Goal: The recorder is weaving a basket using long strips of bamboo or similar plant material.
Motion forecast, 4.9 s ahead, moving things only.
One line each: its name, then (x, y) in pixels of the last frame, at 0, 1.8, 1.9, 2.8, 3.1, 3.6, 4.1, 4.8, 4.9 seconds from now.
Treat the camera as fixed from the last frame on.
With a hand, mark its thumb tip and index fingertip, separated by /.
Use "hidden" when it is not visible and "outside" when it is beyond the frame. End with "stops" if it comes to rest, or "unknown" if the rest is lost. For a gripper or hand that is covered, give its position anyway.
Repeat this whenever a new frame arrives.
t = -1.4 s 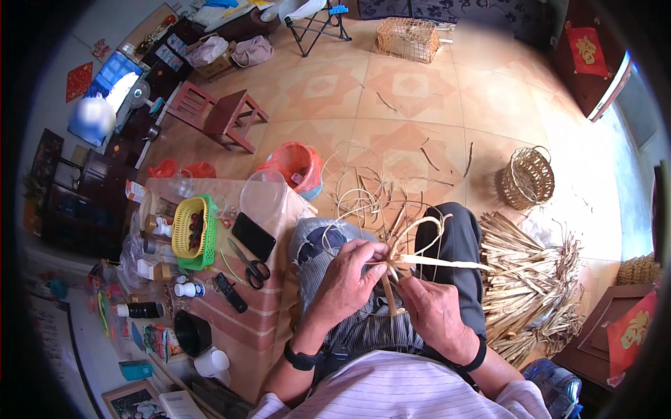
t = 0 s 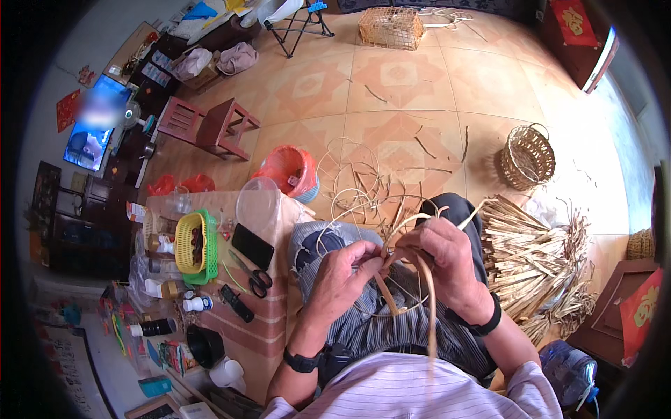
partly woven wire basket frame: (398, 267) (397, 267) (397, 267) (405, 271) (397, 270) (400, 271) (388, 250) (388, 234) (387, 233)
left hand: (383, 260)/(383, 259) (385, 278)/(390, 261) (385, 277)/(388, 260) (399, 271)/(385, 266) (400, 266)/(384, 257) (399, 260)/(388, 235) (387, 227)/(383, 209) (380, 200)/(377, 188) (379, 197)/(375, 187)
right hand: (402, 261)/(403, 246) (394, 286)/(398, 277) (396, 286)/(402, 281) (409, 280)/(407, 266) (405, 280)/(399, 267) (400, 283)/(399, 277) (408, 283)/(403, 264) (409, 297)/(404, 286) (408, 298)/(402, 285)

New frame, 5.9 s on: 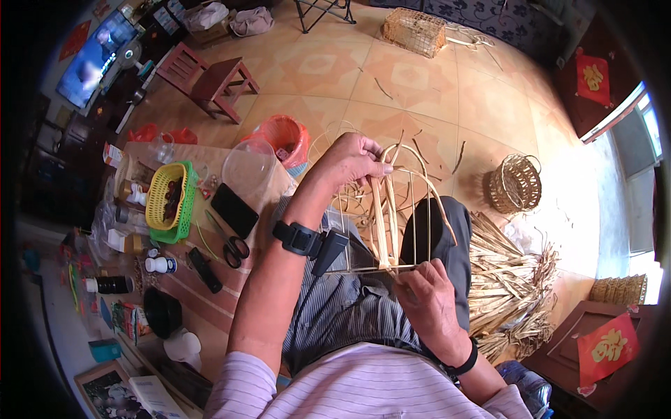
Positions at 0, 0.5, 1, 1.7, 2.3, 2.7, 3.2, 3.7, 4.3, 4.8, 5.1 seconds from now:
partly woven wire basket frame: (386, 212) (385, 214) (387, 224) (400, 258) (397, 267) (398, 265) (401, 271) (400, 266) (400, 263) (404, 275) (398, 260)
left hand: (389, 171)/(387, 165) (389, 171)/(387, 165) (388, 186)/(386, 176) (397, 249)/(389, 236) (391, 256)/(386, 236) (398, 253)/(389, 232) (402, 256)/(397, 243) (406, 247)/(401, 237) (403, 247)/(393, 243) (397, 271)/(403, 259) (385, 255)/(390, 240)
right hand: (402, 287)/(407, 280) (391, 284)/(393, 303) (396, 314)/(400, 312) (409, 313)/(416, 306) (412, 261)/(398, 240) (410, 248)/(408, 232) (418, 241)/(424, 238) (419, 233)/(432, 229) (412, 268)/(416, 248) (409, 288)/(416, 283) (395, 275)/(399, 277)

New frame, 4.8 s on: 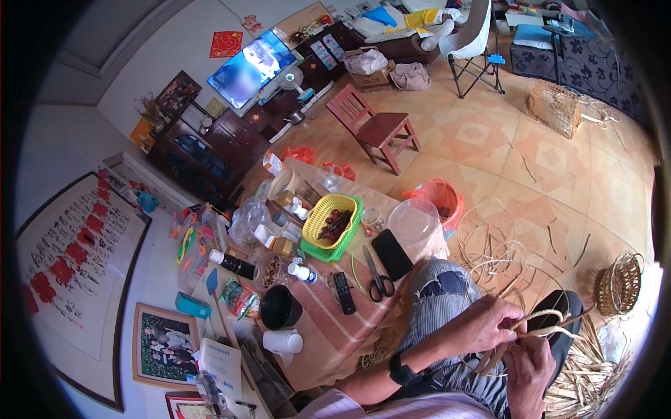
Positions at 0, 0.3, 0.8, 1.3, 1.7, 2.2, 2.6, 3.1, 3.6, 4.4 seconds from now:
partly woven wire basket frame: (512, 341) (510, 330) (514, 327) (506, 326) (500, 322) (502, 324) (504, 326) stops
left hand: (508, 337)/(515, 329) (502, 323)/(510, 312) (499, 314)/(502, 301) (493, 308)/(493, 289) (488, 308)/(485, 292) (491, 309)/(488, 293) (489, 312)/(490, 296) (494, 316)/(497, 302) stops
right hand: (510, 354)/(517, 350) (504, 341)/(505, 344) (559, 376)/(548, 383) outside outside outside unknown

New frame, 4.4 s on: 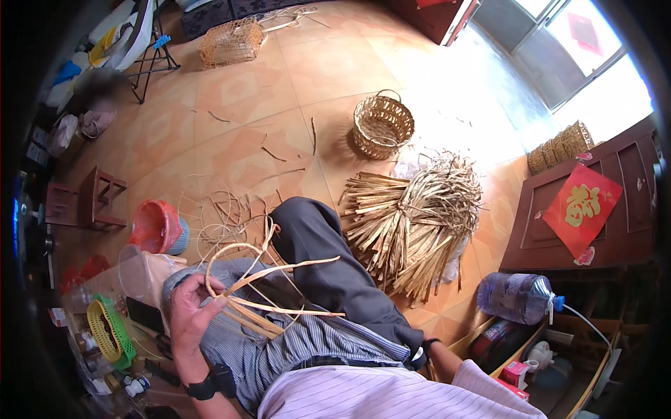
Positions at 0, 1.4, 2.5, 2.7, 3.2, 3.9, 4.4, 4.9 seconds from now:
long pale dried strip: hidden (308, 259) (310, 252) (310, 251) (307, 255) (288, 265) (285, 253) (286, 261)
left hand: (225, 303)/(217, 289) (232, 299)/(231, 288) (235, 296)/(231, 292) (230, 295)/(232, 292) (233, 299)/(220, 286) (234, 296)/(231, 293) (236, 298)/(223, 278) (239, 300)/(221, 285)
right hand: (398, 339)/(399, 338) (246, 300)/(244, 288) (240, 280)/(238, 268) (239, 278)/(240, 268) (237, 276)/(238, 267) (261, 313)/(244, 292) (261, 321)/(246, 305) (266, 323)/(263, 314)

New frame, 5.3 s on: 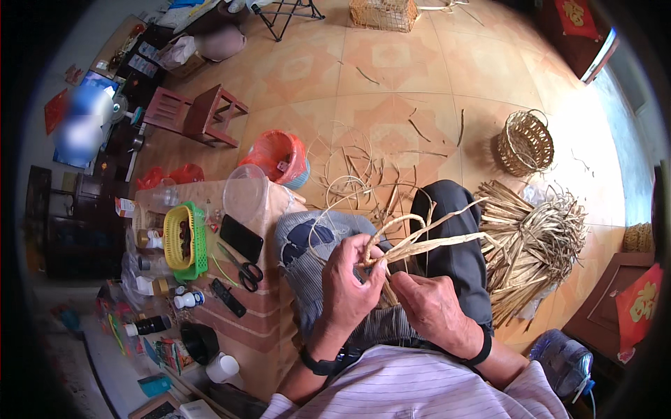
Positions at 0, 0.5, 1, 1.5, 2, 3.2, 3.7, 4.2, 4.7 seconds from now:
long pale dried strip: (446, 241) (466, 237) (449, 237) (446, 237) (452, 234) (455, 235) (450, 238) (464, 235) (479, 232)
left hand: (381, 261)/(370, 241) (389, 255)/(371, 245) (384, 257)/(382, 254) (377, 254)/(375, 257) (400, 251)/(390, 222) (390, 261)/(385, 220) (381, 262)/(380, 244) (393, 257)/(384, 248) (392, 263)/(385, 247)
right hand: (403, 297)/(401, 289) (397, 234)/(379, 246) (418, 272)/(404, 269) (390, 279)/(397, 270) (393, 278)/(398, 280) (396, 274)/(397, 274) (401, 285)/(401, 279) (398, 244)/(413, 239) (402, 238)/(412, 230)

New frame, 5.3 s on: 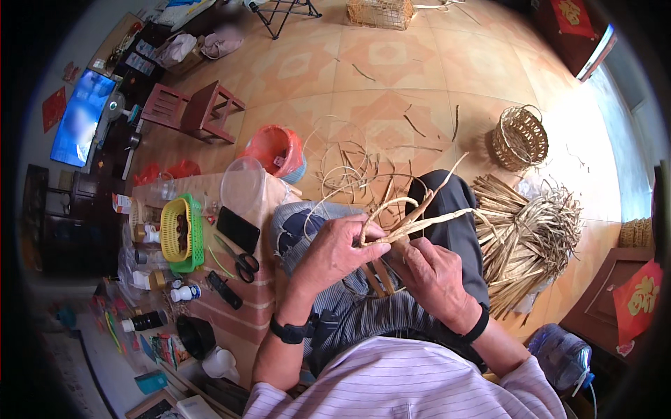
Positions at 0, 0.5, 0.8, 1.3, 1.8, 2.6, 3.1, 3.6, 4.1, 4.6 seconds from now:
long pale dried strip: (442, 218) (443, 218) (441, 219) (445, 218) (446, 218) (442, 170) (444, 178) (447, 186) (437, 186) (437, 189)
left hand: (386, 248)/(379, 236) (387, 246)/(377, 249) (388, 240)/(377, 253) (392, 245)/(378, 241) (390, 239)/(383, 242) (398, 228)/(377, 231) (386, 227)/(379, 227) (387, 252)/(389, 235) (387, 249)/(384, 236) (388, 249)/(378, 241)
right hand: (398, 264)/(399, 242) (387, 270)/(390, 253) (384, 264)/(392, 247) (388, 270)/(394, 254) (409, 255)/(411, 238) (404, 228)/(402, 223) (398, 269)/(406, 271) (402, 255)/(401, 264) (413, 250)/(403, 242) (405, 255)/(394, 241)

